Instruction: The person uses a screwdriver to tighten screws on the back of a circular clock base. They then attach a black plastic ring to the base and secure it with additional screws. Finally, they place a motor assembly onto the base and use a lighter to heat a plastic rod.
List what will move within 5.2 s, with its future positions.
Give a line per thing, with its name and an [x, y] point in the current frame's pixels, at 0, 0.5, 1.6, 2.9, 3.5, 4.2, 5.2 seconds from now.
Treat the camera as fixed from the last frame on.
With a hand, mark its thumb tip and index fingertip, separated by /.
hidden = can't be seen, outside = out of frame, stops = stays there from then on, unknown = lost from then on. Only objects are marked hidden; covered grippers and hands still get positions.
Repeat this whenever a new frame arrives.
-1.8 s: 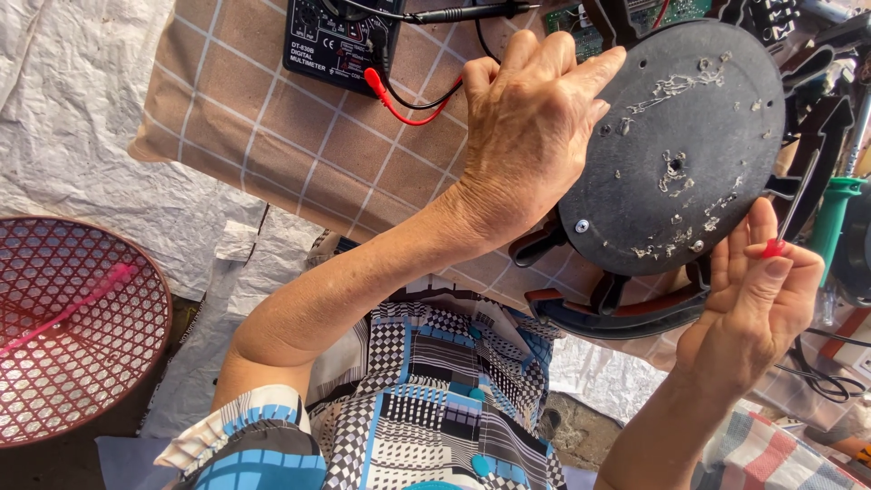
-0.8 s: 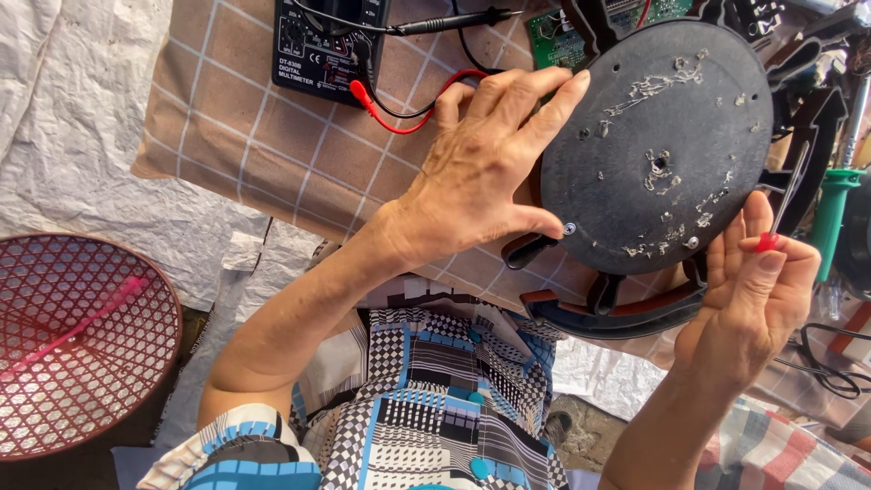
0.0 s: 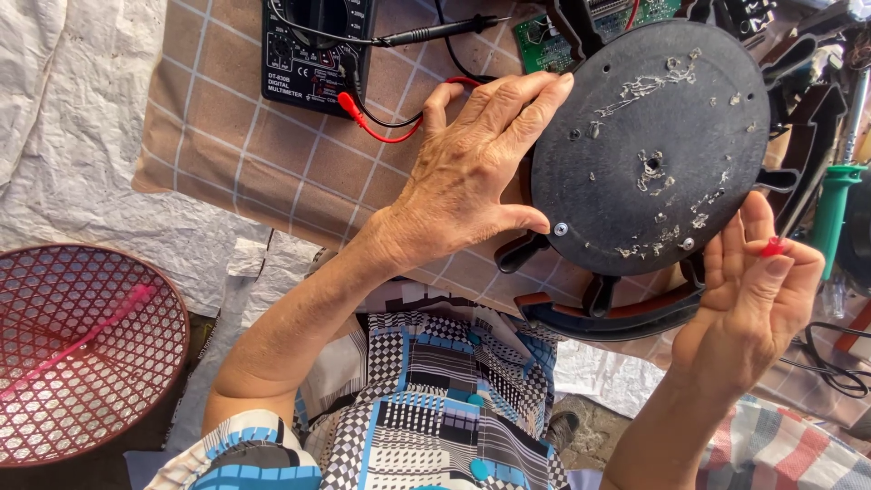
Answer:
red-handled screwdriver: [773, 246] [764, 240] [675, 303] [609, 279] [610, 280] [613, 266] [618, 260]
left hand: [542, 242]/[567, 85] [584, 210]/[614, 98] [585, 192]/[626, 157] [585, 193]/[628, 158] [584, 187]/[620, 152] [588, 190]/[622, 153] [591, 192]/[626, 155]
right hand: [783, 258]/[764, 251] [767, 254]/[754, 248] [679, 300]/[688, 298] [627, 262]/[644, 307] [626, 256]/[651, 305] [629, 247]/[644, 276] [646, 244]/[653, 276]

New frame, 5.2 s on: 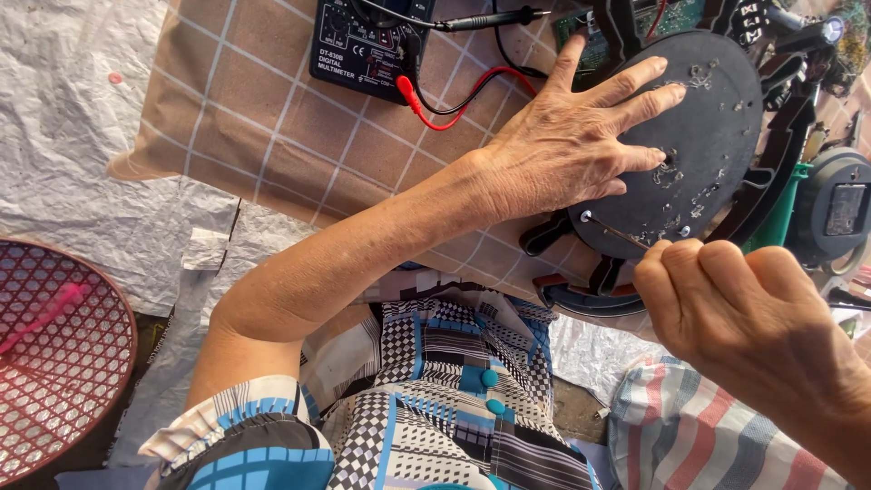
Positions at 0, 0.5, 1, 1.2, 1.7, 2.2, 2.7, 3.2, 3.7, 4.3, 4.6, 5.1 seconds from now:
black ship-wheel and anchor clock base: [663, 152] [660, 147] [666, 151] [663, 152] [662, 148] [673, 154] [664, 154] [670, 152] [666, 151] [662, 153] [668, 154] [714, 181]
red-handled screwdriver: [651, 250] [642, 243] [644, 246] [650, 242] [652, 262] [648, 264] [656, 270] [650, 278] [655, 261] [645, 271] [668, 244] [831, 263]
left hand: [613, 185]/[650, 152] [613, 182]/[647, 148] [612, 186]/[652, 151] [610, 187]/[651, 152] [611, 186]/[653, 150] [616, 179]/[658, 154] [612, 186]/[653, 154] [609, 184]/[655, 155] [606, 184]/[654, 155] [600, 184]/[648, 156] [605, 184]/[651, 156] [651, 136]/[690, 70]
right hand: [678, 235]/[686, 265] [666, 275]/[676, 241] [671, 230]/[696, 282] [668, 232]/[706, 271] [664, 275]/[671, 284] [656, 255]/[699, 297] [699, 286]/[679, 275] [658, 256]/[703, 314] [688, 250]/[701, 277] [669, 264]/[684, 292] [675, 235]/[728, 291] [838, 275]/[788, 278]

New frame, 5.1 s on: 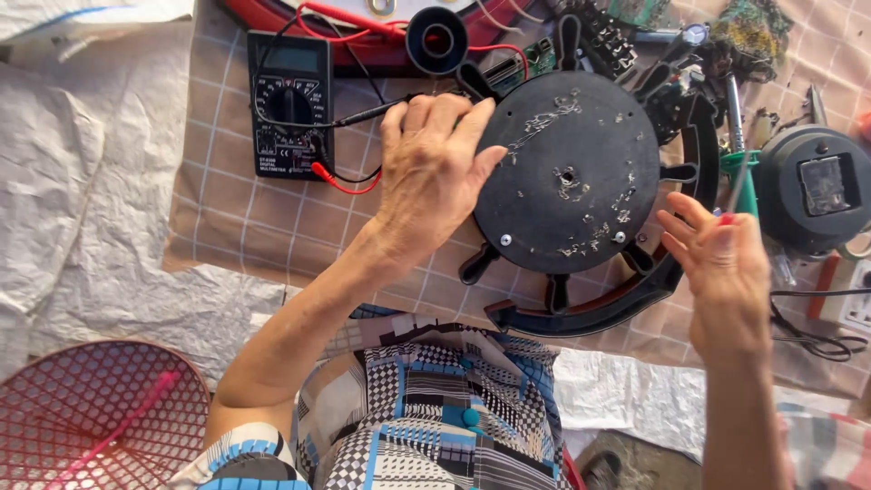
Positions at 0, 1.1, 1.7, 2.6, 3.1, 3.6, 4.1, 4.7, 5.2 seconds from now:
black ship-wheel and anchor clock base: [566, 174] [589, 159] [612, 170] [574, 179] [573, 168] [539, 153] [513, 135] [420, 136] [291, 100]
red-handled screwdriver: [727, 219] [691, 228] [746, 285] [749, 259] [736, 259] [661, 282] [626, 276] [628, 307] [675, 264]
left hand: [502, 155]/[496, 103] [505, 144]/[505, 98] [591, 210]/[612, 168] [475, 234]/[460, 191] [486, 211]/[454, 158] [427, 185]/[398, 122] [390, 160]/[362, 100] [313, 182]/[274, 120] [182, 192]/[105, 119]
right hand: [728, 228]/[704, 244] [681, 224]/[679, 236] [742, 280]/[727, 279] [753, 264]/[735, 263] [746, 263]/[716, 270] [678, 287]/[649, 291] [639, 278]/[611, 287] [639, 314]/[614, 316] [670, 264]/[680, 257]

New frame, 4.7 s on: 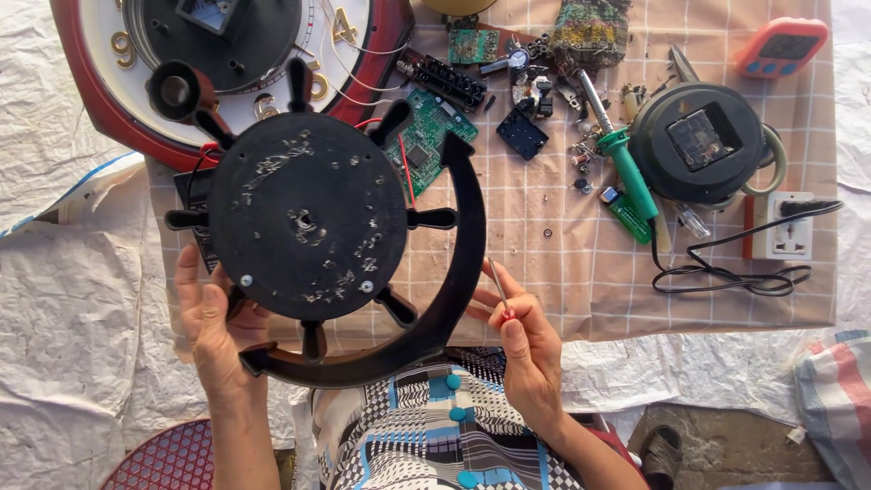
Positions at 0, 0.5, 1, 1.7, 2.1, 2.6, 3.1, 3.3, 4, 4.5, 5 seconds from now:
black ship-wheel and anchor clock base: [308, 218] [197, 230] [184, 239] [272, 221] [339, 212] [400, 201] [412, 228] [401, 247] [391, 242] [407, 186] [402, 192]
red-handled screwdriver: [509, 313] [596, 247] stops
left hand: [213, 287]/[189, 247] [109, 328]/[77, 286] [102, 341]/[68, 304] [170, 300]/[133, 260] [231, 272]/[203, 231] [285, 242]/[262, 201] [290, 239]/[277, 189] [272, 246]/[260, 186] [268, 227]/[257, 160] [316, 138]/[324, 65] [341, 140]/[339, 86]
right hand: [506, 320]/[491, 326] [598, 249]/[605, 240] [634, 197]/[651, 184] [630, 181]/[646, 168] [603, 143]/[602, 140] [612, 167]/[616, 174] [563, 307]/[567, 311] [561, 369]/[569, 365] [540, 370]/[547, 361] [515, 330]/[520, 330] [523, 333]/[523, 330]

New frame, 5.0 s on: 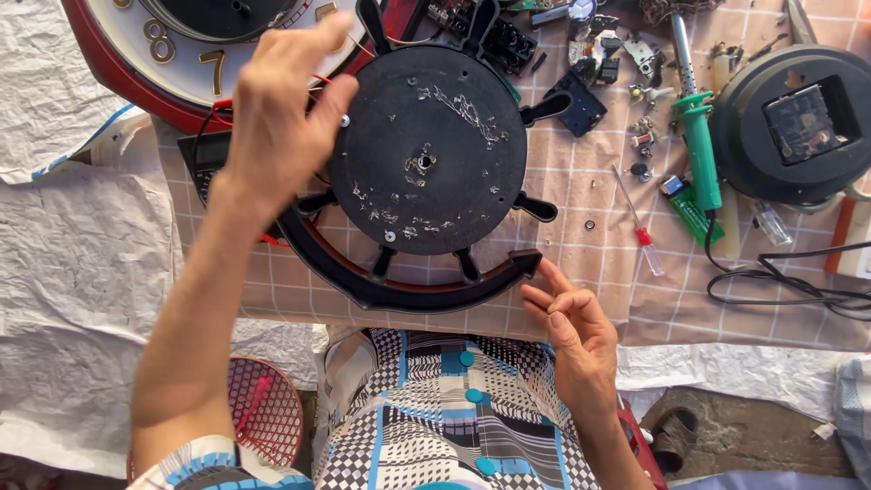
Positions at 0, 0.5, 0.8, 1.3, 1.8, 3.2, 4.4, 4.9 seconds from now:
black ship-wheel and anchor clock base: [426, 152] [422, 146] [422, 146] [422, 146] [415, 153] [418, 156] [408, 156] [411, 146]
left hand: [357, 90]/[355, 22] [486, 243]/[467, 204] [476, 227]/[473, 210] [441, 235]/[353, 162] [459, 256]/[381, 167] [465, 247]/[393, 167] [469, 250]/[400, 165] [479, 190]/[491, 147]
right hand: [550, 316]/[551, 313] [553, 308]/[555, 300] [565, 284]/[569, 281] [557, 208]/[562, 211] [519, 198]/[525, 197] [528, 198]/[539, 198] [517, 199]/[526, 195] [535, 199]/[556, 196]

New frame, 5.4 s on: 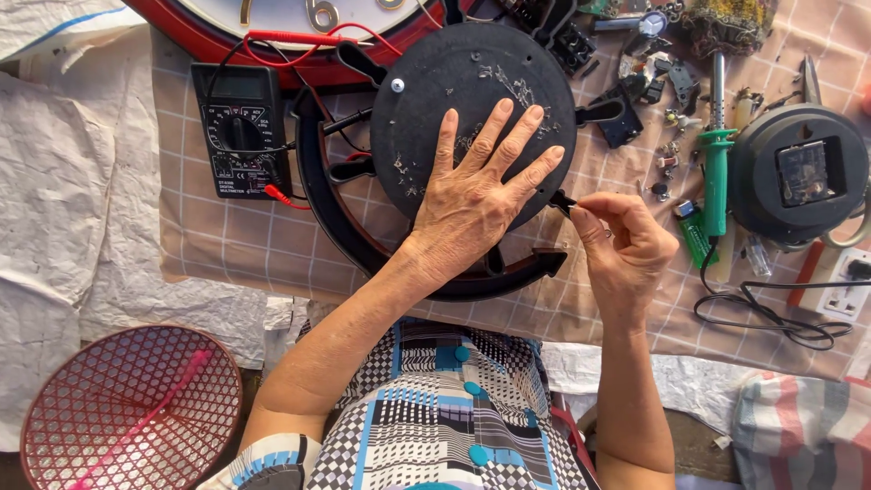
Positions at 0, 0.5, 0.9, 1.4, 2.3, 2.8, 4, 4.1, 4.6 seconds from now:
small silver screw: hidden [587, 228] hidden hidden hidden hidden [695, 199] [697, 199] [675, 234]
left hand: [528, 188]/[557, 149] [511, 181]/[553, 143] [517, 186]/[553, 145] stops
right hand: [572, 216]/[586, 206] [550, 194]/[551, 184] [539, 190]/[539, 187] [528, 197]/[535, 190] [536, 195]/[547, 184] [547, 188]/[553, 187] [675, 192]/[689, 181] [674, 188]/[681, 180] [678, 243]/[685, 230]

